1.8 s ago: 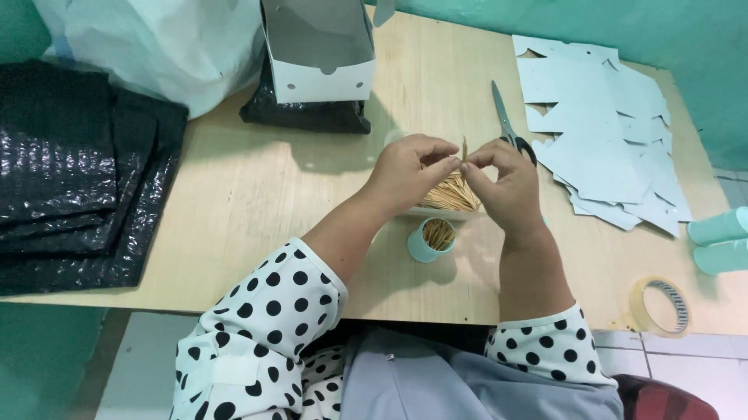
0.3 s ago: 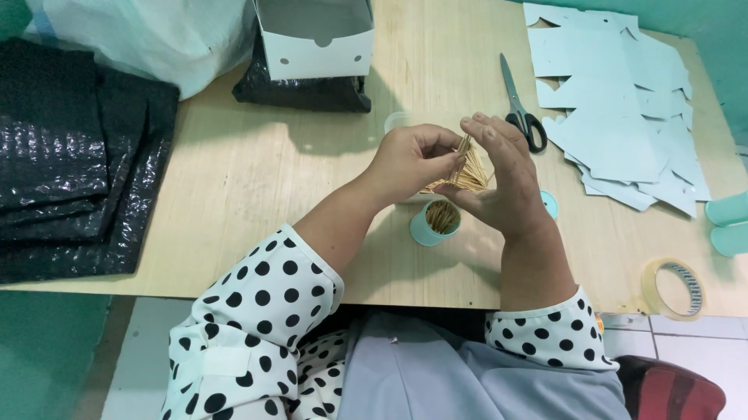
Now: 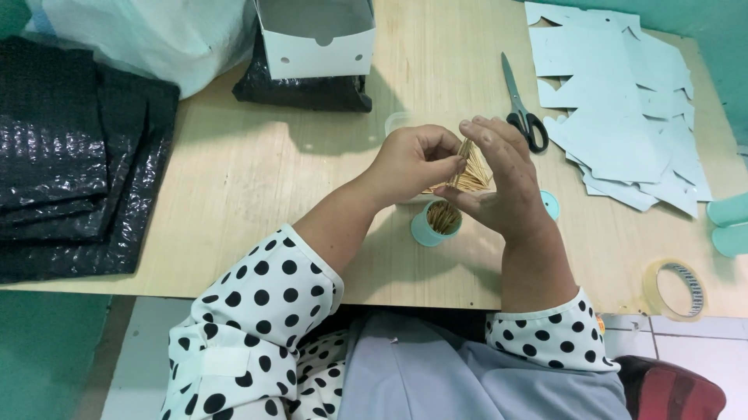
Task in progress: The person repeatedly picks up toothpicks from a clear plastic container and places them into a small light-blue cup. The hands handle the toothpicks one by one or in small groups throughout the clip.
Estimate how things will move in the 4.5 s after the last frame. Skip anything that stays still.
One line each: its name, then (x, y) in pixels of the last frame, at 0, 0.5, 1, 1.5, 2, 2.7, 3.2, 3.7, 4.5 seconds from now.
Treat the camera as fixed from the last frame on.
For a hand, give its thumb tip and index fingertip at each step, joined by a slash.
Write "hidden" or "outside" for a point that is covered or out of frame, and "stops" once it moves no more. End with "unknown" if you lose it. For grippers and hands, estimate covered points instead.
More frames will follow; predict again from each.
small bunch of wooden toothpicks: (460, 157) (473, 164) (464, 207) (448, 222) (439, 218) hidden hidden hidden hidden
left hand: (460, 160)/(466, 155) (471, 175)/(478, 168) (452, 206)/(468, 202) (427, 218)/(444, 214) (418, 204)/(437, 208) (429, 200)/(429, 219) (428, 200)/(428, 219) (429, 157)/(429, 162) (426, 161)/(425, 164)
right hand: (431, 188)/(477, 132) (478, 160)/(482, 151) (468, 198)/(476, 194) (449, 215)/(455, 214) (439, 213)/(447, 213) (467, 211)/(446, 216) (474, 210)/(449, 216) (443, 166)/(443, 163) (441, 177)/(440, 174)

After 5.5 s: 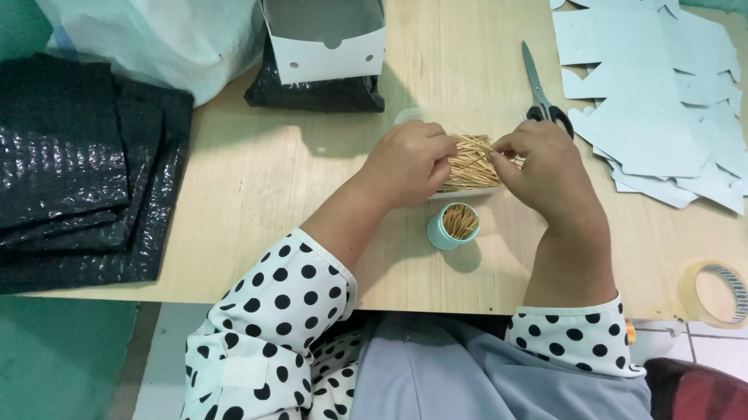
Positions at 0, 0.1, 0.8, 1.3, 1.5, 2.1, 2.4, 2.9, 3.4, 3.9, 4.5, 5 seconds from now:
small bunch of wooden toothpicks: (484, 147) (483, 144) (479, 143) (493, 133) (483, 135) (482, 136) (474, 142) (469, 148) (478, 169) (497, 205) (467, 223) hidden
left hand: (447, 155)/(451, 155) (453, 151)/(451, 153) (461, 138)/(461, 138) (462, 141)/(462, 129) (469, 133)/(470, 136) (475, 143)/(471, 132) (476, 140)/(482, 135) (474, 148)/(480, 141) (480, 168)/(485, 166) (493, 219)/(501, 213) (455, 226)/(459, 219) (437, 217)/(455, 218)
right hand: (493, 156)/(496, 151) (495, 153)/(496, 148) (486, 149)/(484, 146) (502, 144)/(498, 142) (487, 151)/(483, 149) (484, 149)/(481, 148) (473, 156)/(472, 158) (457, 183)/(488, 110) (459, 204)/(483, 129) (497, 205)/(502, 196) (466, 218)/(472, 216) (488, 217)/(474, 220)

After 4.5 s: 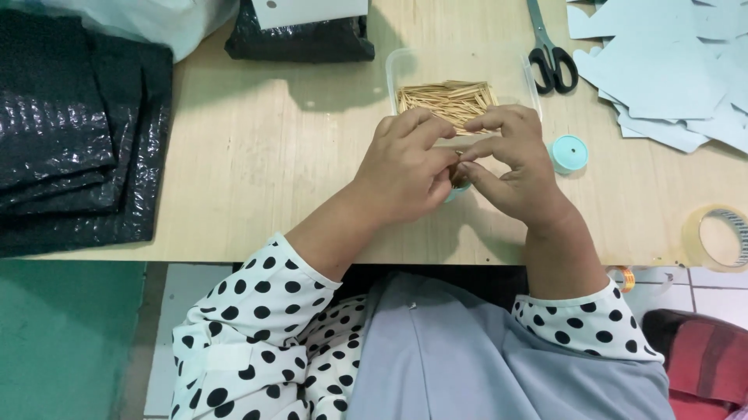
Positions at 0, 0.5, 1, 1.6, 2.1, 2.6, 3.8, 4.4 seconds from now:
small bunch of wooden toothpicks: hidden hidden hidden hidden hidden (470, 77) (459, 85) (462, 95)
left hand: (445, 169)/(449, 161) (427, 162)/(446, 161) (445, 118)/(459, 122) (444, 112)/(427, 120) (443, 108)/(430, 116) (451, 66)/(445, 55) (462, 73)/(464, 82) (468, 96)/(470, 93)
right hand: (456, 160)/(463, 157) (480, 159)/(465, 162) (493, 108)/(482, 104) (459, 119)/(476, 116) (457, 125)/(471, 123) (473, 83)/(473, 79) (452, 144)/(472, 35) (441, 144)/(455, 59)

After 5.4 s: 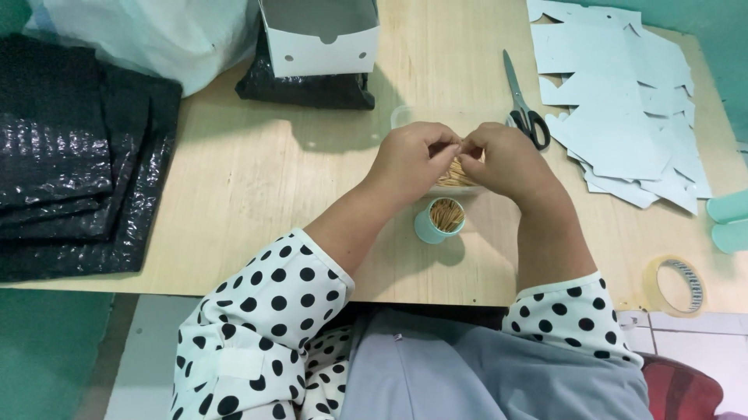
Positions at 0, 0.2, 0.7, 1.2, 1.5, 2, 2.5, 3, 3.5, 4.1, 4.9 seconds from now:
small bunch of wooden toothpicks: (457, 149) (458, 141) (457, 137) (457, 138) (452, 140) (459, 165) (472, 176) (465, 209) (449, 203) hidden hidden
left hand: (457, 150)/(459, 146) (454, 144)/(458, 137) (462, 140)/(460, 133) (455, 143)/(458, 139) (452, 143)/(454, 140) (462, 167)/(463, 162) (472, 181)/(474, 173) (453, 216)/(470, 205) (440, 191)/(444, 200) (447, 172)/(438, 189) (444, 148)/(437, 149)
right hand: (462, 159)/(465, 160) (487, 154)/(485, 151) (465, 153)/(463, 146) (458, 171)/(477, 123) (454, 175)/(476, 119) (444, 192)/(462, 133) (474, 172)/(477, 160) (469, 205)/(474, 200) (448, 206)/(452, 204) (474, 203)/(457, 208) (452, 162)/(466, 163)

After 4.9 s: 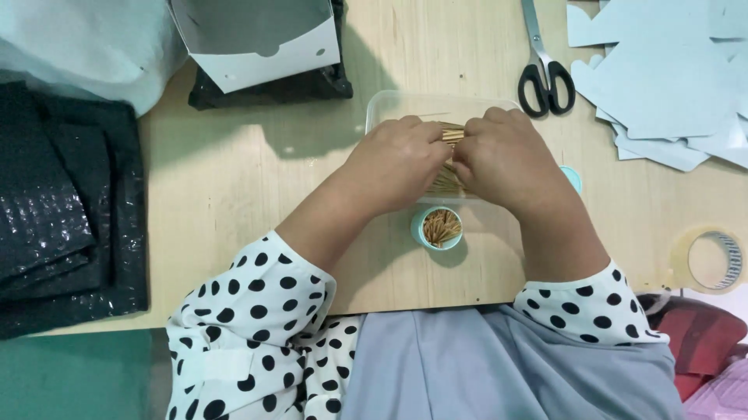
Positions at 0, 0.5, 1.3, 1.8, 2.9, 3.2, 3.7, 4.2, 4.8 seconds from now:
small bunch of wooden toothpicks: hidden hidden (466, 145) (466, 141) (457, 163) (454, 164) (458, 167) (472, 207) (457, 250)
left hand: (438, 159)/(431, 158) (424, 162)/(419, 165) (427, 126)/(436, 99) (465, 154)/(466, 136) (462, 161)/(464, 159) (458, 162)/(461, 152) (459, 167)/(464, 157) (473, 213)/(483, 206) (426, 251)/(462, 241)
right hand: (452, 162)/(469, 160) (450, 170)/(470, 169) (473, 148)/(469, 149) (469, 154)/(467, 152) (431, 207)/(448, 135) (433, 200)/(452, 145) (436, 215)/(469, 143) (469, 209)/(477, 199) (459, 248)/(465, 248)

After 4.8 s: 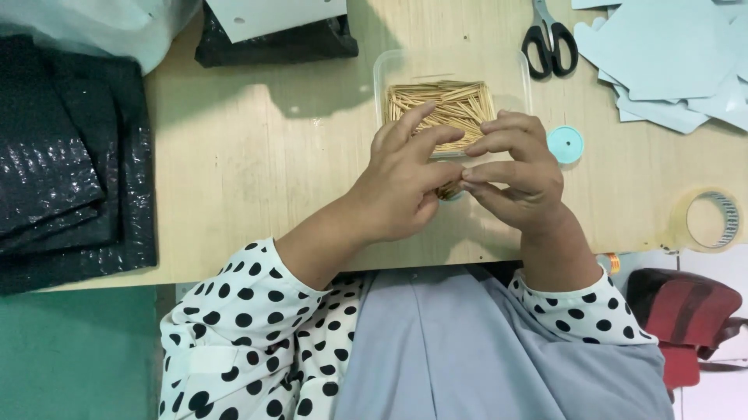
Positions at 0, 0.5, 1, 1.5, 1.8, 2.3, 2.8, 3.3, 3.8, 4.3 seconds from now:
left hand: (425, 189)/(460, 175) (415, 190)/(450, 174) (422, 194)/(433, 175) (425, 208)/(437, 167) (431, 203)/(437, 160) (432, 93)/(430, 96) (431, 96)/(429, 99) (430, 101)/(434, 100) (431, 76)/(452, 32) (455, 100)/(465, 84)
right hand: (457, 179)/(464, 178) (447, 185)/(454, 181) (456, 188)/(449, 171) (445, 216)/(446, 167) (462, 192)/(468, 162) (464, 114)/(471, 121) (447, 130)/(471, 131) (447, 131)/(465, 136) (462, 109)/(460, 104) (457, 110)/(459, 107)

